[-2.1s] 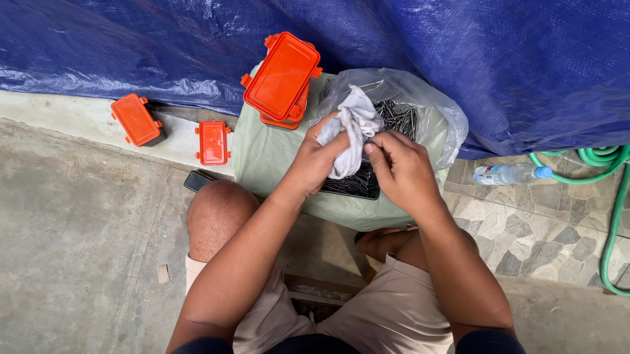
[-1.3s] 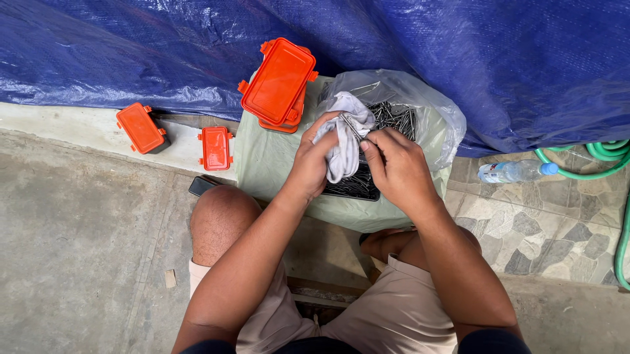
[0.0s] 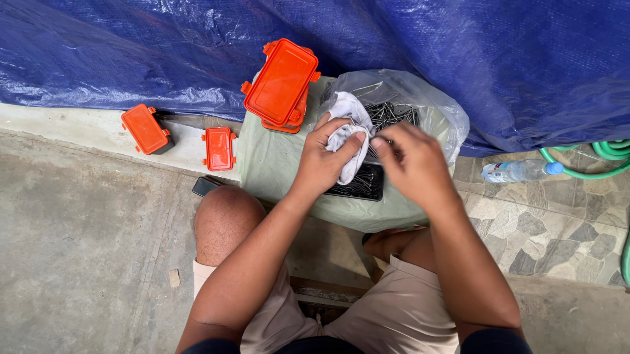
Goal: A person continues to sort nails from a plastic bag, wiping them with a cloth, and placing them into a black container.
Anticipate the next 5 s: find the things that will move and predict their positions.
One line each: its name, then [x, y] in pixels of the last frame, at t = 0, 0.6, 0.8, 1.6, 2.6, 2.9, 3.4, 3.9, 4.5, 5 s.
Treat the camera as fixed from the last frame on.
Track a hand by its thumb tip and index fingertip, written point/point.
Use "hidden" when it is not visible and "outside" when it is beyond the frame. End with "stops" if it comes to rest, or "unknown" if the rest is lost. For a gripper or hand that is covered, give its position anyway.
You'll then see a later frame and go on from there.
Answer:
white cloth: [349, 134] [363, 149] [351, 138] [347, 124] [327, 117] [326, 119] [321, 119] [324, 117] [350, 131] [345, 125]
steel nail: [370, 139] [419, 113] [369, 132] [376, 128] hidden hidden hidden hidden hidden hidden
steel nail: hidden hidden hidden hidden hidden hidden hidden [377, 110] [360, 132] [359, 131]
left hand: [362, 137]/[358, 128] [371, 150]/[369, 142] [354, 134]/[355, 120] [365, 140]/[350, 114] [336, 110]/[326, 103] [328, 113]/[322, 101] [316, 112]/[313, 100] [324, 109]/[321, 97] [364, 139]/[355, 128] [355, 124]/[349, 118]
right hand: [376, 138]/[377, 139] [430, 110]/[425, 108] [378, 137]/[378, 128] [387, 132]/[387, 122] [374, 174]/[369, 168] [380, 134]/[377, 129] [360, 143]/[358, 139] [398, 125]/[397, 125] [372, 140]/[371, 137] [368, 141]/[367, 141]

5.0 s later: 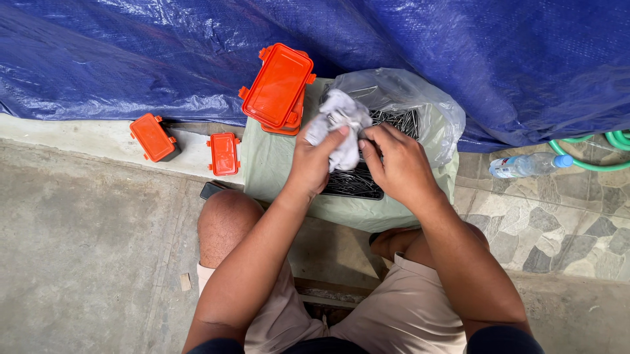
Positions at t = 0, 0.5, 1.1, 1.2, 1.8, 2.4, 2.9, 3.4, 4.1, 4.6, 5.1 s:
white cloth: [340, 126] [351, 136] [355, 141] [351, 130] [342, 130] [342, 126] [302, 109] [319, 116] [319, 118] [310, 115] [317, 120]
steel nail: [354, 131] [370, 133] [393, 117] [369, 117] [361, 137] [347, 124] [360, 165] hidden hidden hidden hidden
left hand: [349, 124]/[343, 119] [364, 143]/[357, 137] [356, 127]/[357, 125] [348, 136]/[352, 118] [354, 132]/[347, 120] [361, 138]/[349, 118] [310, 101]/[300, 98] [331, 107]/[323, 102] [328, 117]/[304, 100] [308, 112]/[292, 93] [303, 112]/[304, 98]
right hand: [364, 141]/[362, 141] [383, 131]/[380, 129] [424, 105]/[417, 105] [398, 116]/[393, 112] [369, 144]/[368, 139] [367, 139]/[367, 132] [381, 170]/[378, 167] [384, 172]/[383, 160] [381, 131]/[381, 128] [378, 121]/[377, 123] [403, 128]/[405, 126]

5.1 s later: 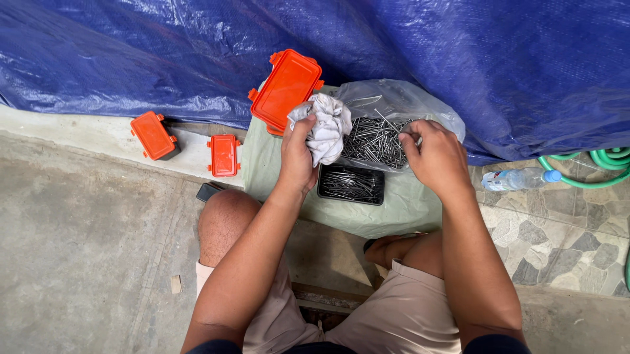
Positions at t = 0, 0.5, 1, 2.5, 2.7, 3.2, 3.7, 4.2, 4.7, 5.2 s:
white cloth: [324, 126] [345, 144] [341, 137] [352, 136] [353, 139] [343, 132] [349, 139] [342, 133] [347, 140] [355, 140]
steel nail: [388, 122] [361, 130] [356, 136] [363, 148] [364, 150] [354, 143] [356, 145] [356, 143] [361, 145] [366, 145]
left hand: [311, 117]/[312, 104] [312, 130]/[346, 107] [335, 135]/[341, 116] [347, 139]/[354, 127] [349, 143]/[357, 132] [340, 135]/[347, 125] [345, 141]/[350, 133] [343, 132]/[346, 128] [351, 138]/[353, 133] [368, 157]/[364, 149]
right hand: [407, 136]/[408, 135] [373, 147]/[376, 142] [370, 152]/[369, 148] [368, 153]/[364, 162] [368, 150]/[366, 166] [367, 153]/[368, 155] [365, 154]/[363, 162] [367, 152]/[369, 158] [364, 150]/[368, 155] [376, 148]/[378, 132]

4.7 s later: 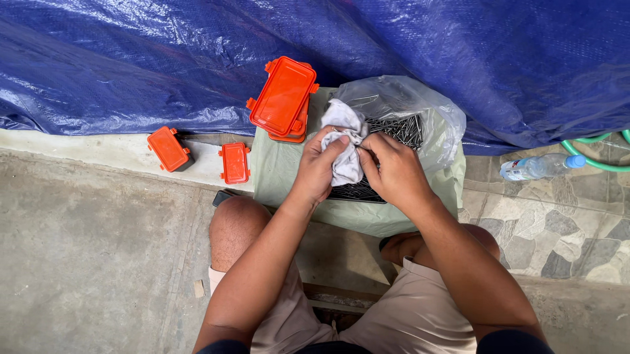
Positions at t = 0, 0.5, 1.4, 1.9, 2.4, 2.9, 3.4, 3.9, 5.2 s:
white cloth: [344, 140] [350, 140] [348, 137] [342, 132] [298, 115] [312, 123] [318, 124] [322, 125] [327, 114]
steel nail: [355, 145] [360, 144] [361, 141] [356, 141] [361, 160] hidden hidden hidden hidden
left hand: [348, 138]/[349, 132] [364, 156]/[359, 148] [353, 142]/[350, 133] [351, 131]/[350, 131] [292, 106]/[295, 118] [307, 112]/[306, 109] [320, 122]/[316, 112] [318, 125]/[316, 122] [320, 125]/[321, 95]
right hand: [359, 149]/[364, 154] [369, 146]/[370, 131] [371, 151]/[373, 148] [359, 150]/[362, 149] [380, 161]/[376, 162] [376, 195]/[378, 193] [386, 139]/[388, 140] [367, 145]/[363, 145] [393, 126]/[399, 121]

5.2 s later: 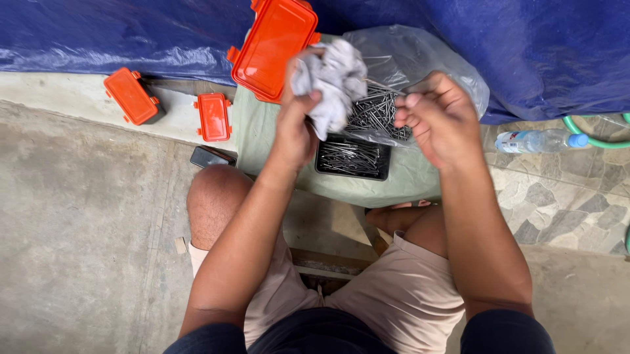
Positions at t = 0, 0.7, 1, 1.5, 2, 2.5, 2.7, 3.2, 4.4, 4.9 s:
white cloth: [330, 84] [344, 95] [347, 95] [348, 97] [348, 97] [349, 97] [338, 92] [345, 98] [351, 99] [344, 93]
steel nail: [385, 88] [359, 102] [352, 93] [359, 107] [360, 110] [361, 114] [356, 110] [354, 103] [371, 107] [375, 112]
left hand: [320, 98]/[323, 56] [335, 89]/[344, 73] [345, 93]/[353, 88] [345, 99]/[344, 97] [346, 101]/[345, 102] [350, 103]/[347, 104] [340, 93]/[337, 93] [349, 101]/[347, 99] [351, 104]/[355, 72] [351, 111]/[353, 101]
right hand: [406, 101]/[415, 96] [366, 114]/[366, 108] [367, 114]/[364, 116] [368, 116]/[363, 116] [370, 122]/[367, 123] [367, 122]/[366, 125] [368, 125]/[364, 126] [366, 121]/[362, 120] [391, 118]/[386, 119] [399, 116]/[396, 117]

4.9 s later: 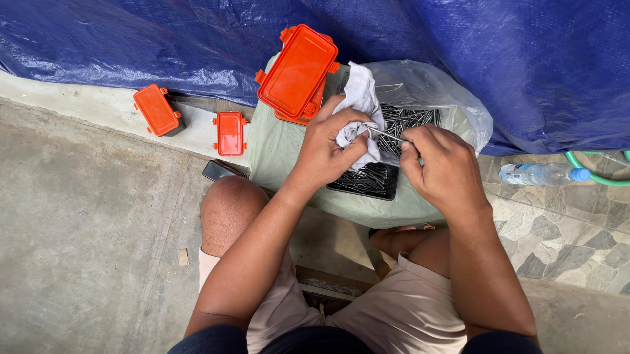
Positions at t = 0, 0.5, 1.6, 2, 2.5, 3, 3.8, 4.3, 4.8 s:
white cloth: [359, 116] [365, 129] [372, 125] [372, 141] [358, 125] [326, 97] [344, 106] [318, 100] [336, 108]
steel nail: [386, 135] [387, 135] [372, 124] [383, 138] [401, 129] [369, 126] [392, 117] [376, 166] hidden
left hand: [365, 133]/[367, 124] [363, 132]/[370, 128] [376, 131]/[377, 122] [382, 156]/[379, 145] [340, 116]/[353, 109] [340, 74]/[343, 66] [357, 119]/[342, 95] [332, 88]/[318, 75] [342, 104]/[332, 85]
right hand: [408, 139]/[405, 140] [408, 142]/[409, 146] [387, 147]/[389, 150] [402, 132]/[403, 119] [416, 121]/[419, 113] [385, 149]/[387, 145] [402, 134]/[404, 125] [397, 178]/[395, 174] [402, 160]/[401, 149]

